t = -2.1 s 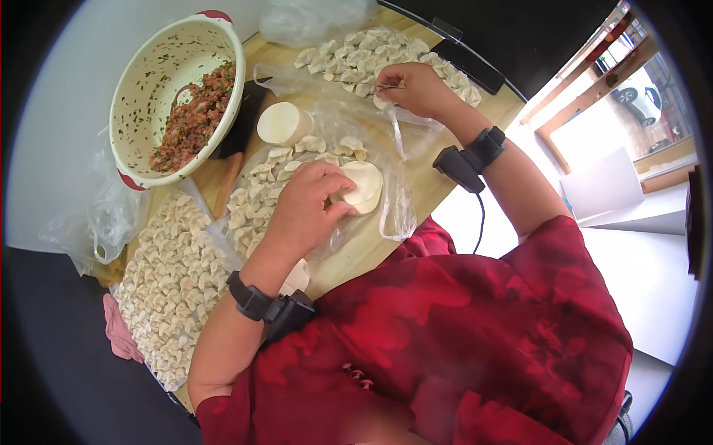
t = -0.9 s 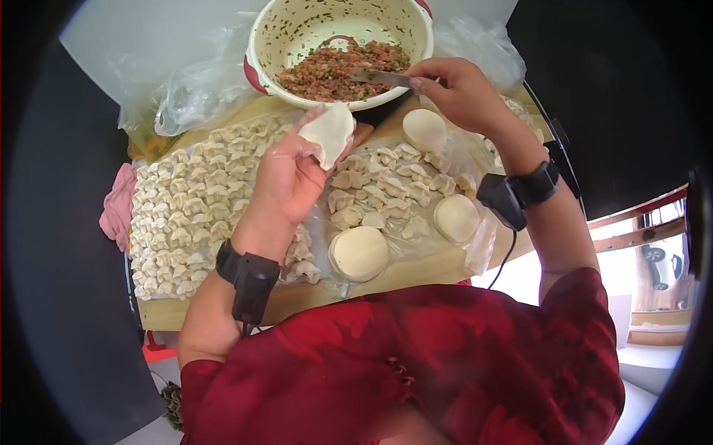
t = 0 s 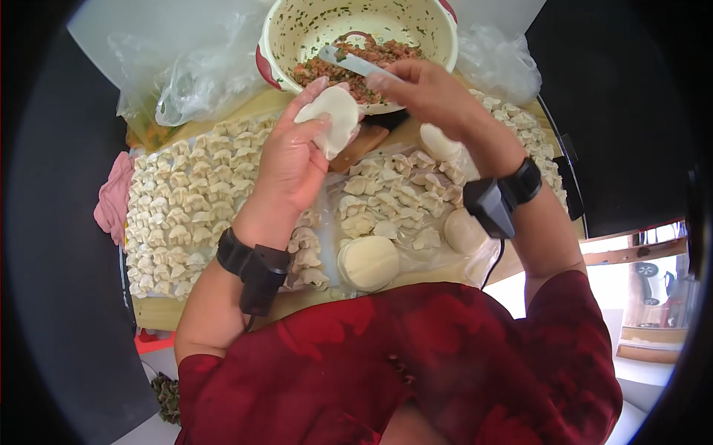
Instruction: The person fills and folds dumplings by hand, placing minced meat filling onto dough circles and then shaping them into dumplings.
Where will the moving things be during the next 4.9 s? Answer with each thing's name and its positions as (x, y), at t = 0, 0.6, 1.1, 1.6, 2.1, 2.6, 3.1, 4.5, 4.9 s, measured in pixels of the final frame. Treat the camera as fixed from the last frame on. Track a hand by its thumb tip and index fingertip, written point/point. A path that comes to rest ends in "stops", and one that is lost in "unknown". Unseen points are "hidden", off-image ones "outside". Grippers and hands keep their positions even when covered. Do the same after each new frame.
flat metal filling spatula: (359, 66) (345, 61) (346, 79) (370, 90) (366, 100) (384, 112) (390, 122) (423, 125) (415, 138)
round dumpling wrapper: (330, 119) (351, 122) (348, 153) (335, 134) (337, 129) (343, 137) (351, 147) (379, 182) (376, 182)
left hand: (330, 118)/(328, 85) (325, 120)/(357, 115) (353, 134)/(360, 132) (317, 118)/(331, 116) (312, 113)/(329, 107) unknown
right hand: (375, 85)/(377, 86) (355, 107)/(361, 104) (378, 91)/(379, 94) (388, 84)/(383, 82) (399, 97)/(390, 91) (418, 131)/(409, 120) (425, 151)/(420, 140) (403, 183)/(410, 173) (406, 184)/(411, 180)

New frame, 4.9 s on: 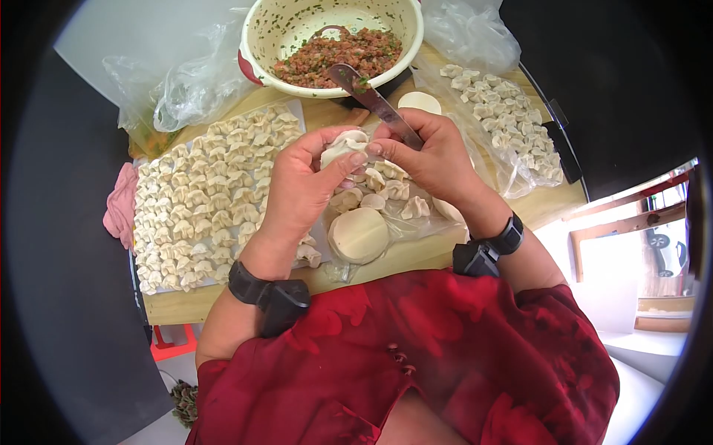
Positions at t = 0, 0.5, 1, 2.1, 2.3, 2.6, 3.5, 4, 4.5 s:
flat metal filling spatula: (377, 105) (380, 97) (375, 108) (412, 129) (463, 67) (459, 49) (506, 88) (500, 161) (494, 174)
round dumpling wrapper: (345, 149) (349, 151) (357, 154) (446, 141) (471, 91) (457, 69) hidden hidden hidden
left hand: (360, 155)/(358, 134) (351, 151)/(353, 137) (352, 160)/(350, 147) (411, 141)/(414, 125) (405, 139)/(407, 125) (351, 153)/(354, 146) (392, 189)/(395, 179) (454, 214)/(467, 202) (453, 202)/(451, 196)
right hand: (373, 147)/(380, 144) (374, 143)/(379, 141) (373, 152)/(377, 143) (428, 152)/(434, 125) (474, 93)/(474, 83) (456, 62)/(458, 62) (501, 76)/(490, 73) (495, 176)/(489, 175) (483, 203)/(484, 195)

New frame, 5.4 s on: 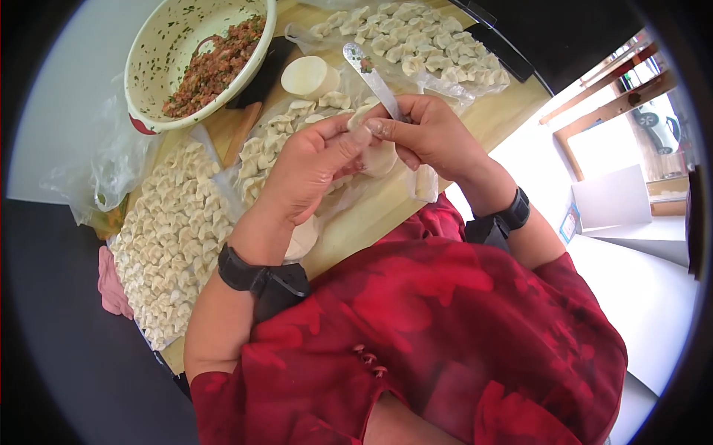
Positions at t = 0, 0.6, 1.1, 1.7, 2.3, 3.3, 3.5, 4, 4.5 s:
flat metal filling spatula: (374, 81) (310, 74) (208, 92) (194, 72) (223, 81) (204, 107) (200, 117) (193, 109) (199, 103)
round dumpling wrapper: (365, 125) (301, 143) (247, 152) (203, 152) (211, 132) (208, 142) (198, 145) (207, 150) (204, 147)
left hand: (358, 125)/(368, 122) (273, 130)/(288, 123) (226, 140)/(240, 136) (186, 150)/(198, 137) (187, 135)/(202, 122) (180, 145)/(199, 130) (168, 142)/(192, 124) (192, 142)/(213, 123) (191, 143)/(206, 128)
right hand: (372, 123)/(370, 125) (312, 126)/(322, 124) (224, 125)/(238, 123) (216, 54)/(205, 56) (235, 63)/(226, 70) (226, 127)/(219, 113) (217, 137)/(214, 120) (206, 132)/(215, 125) (207, 141)/(215, 125)

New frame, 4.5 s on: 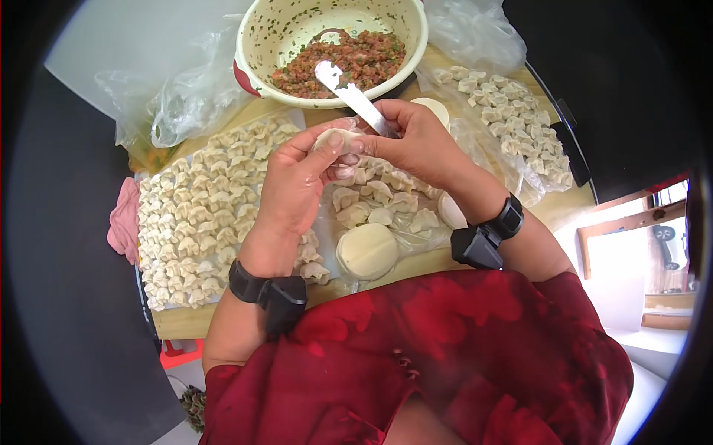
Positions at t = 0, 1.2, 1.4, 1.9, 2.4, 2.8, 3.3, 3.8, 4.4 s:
flat metal filling spatula: (355, 99) (403, 106) (408, 128) (469, 60) (462, 66) (495, 82) (498, 129) (384, 82) (344, 81)
round dumpling wrapper: (338, 142) (389, 135) (421, 152) (472, 84) (463, 95) hidden hidden hidden hidden
round dumpling wrapper: (462, 207) (462, 207) (462, 207) (462, 207) (462, 207) (469, 208) (459, 185) (343, 139) (277, 129)
left hand: (336, 134)/(348, 126) (371, 133)/(368, 125) (401, 149)/(399, 138) (441, 207)/(452, 191) (445, 223)/(463, 209) (462, 227)/(472, 217) (464, 183)/(465, 180) (334, 132)/(337, 123) (271, 121)/(266, 114)
right hand: (354, 141)/(356, 127) (411, 143)/(412, 126) (421, 159)/(425, 130) (466, 83)/(467, 82) (458, 85)/(459, 81) (484, 98)/(484, 99) (492, 160)/(482, 159) (417, 79)/(404, 71) (373, 72)/(359, 69)

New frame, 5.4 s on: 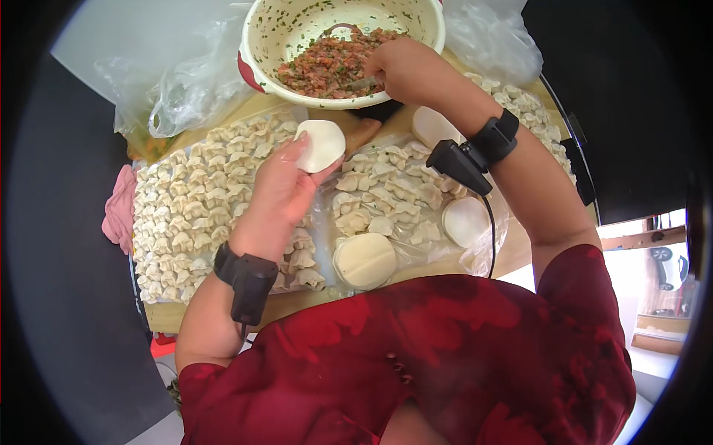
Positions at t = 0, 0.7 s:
flat metal filling spatula: (363, 83) (343, 108)
round dumpling wrapper: (319, 146) (315, 121)
left hand: (304, 134)/(316, 129) (289, 114)/(304, 103)
right hand: (387, 74)/(375, 70) (380, 110)/(364, 106)

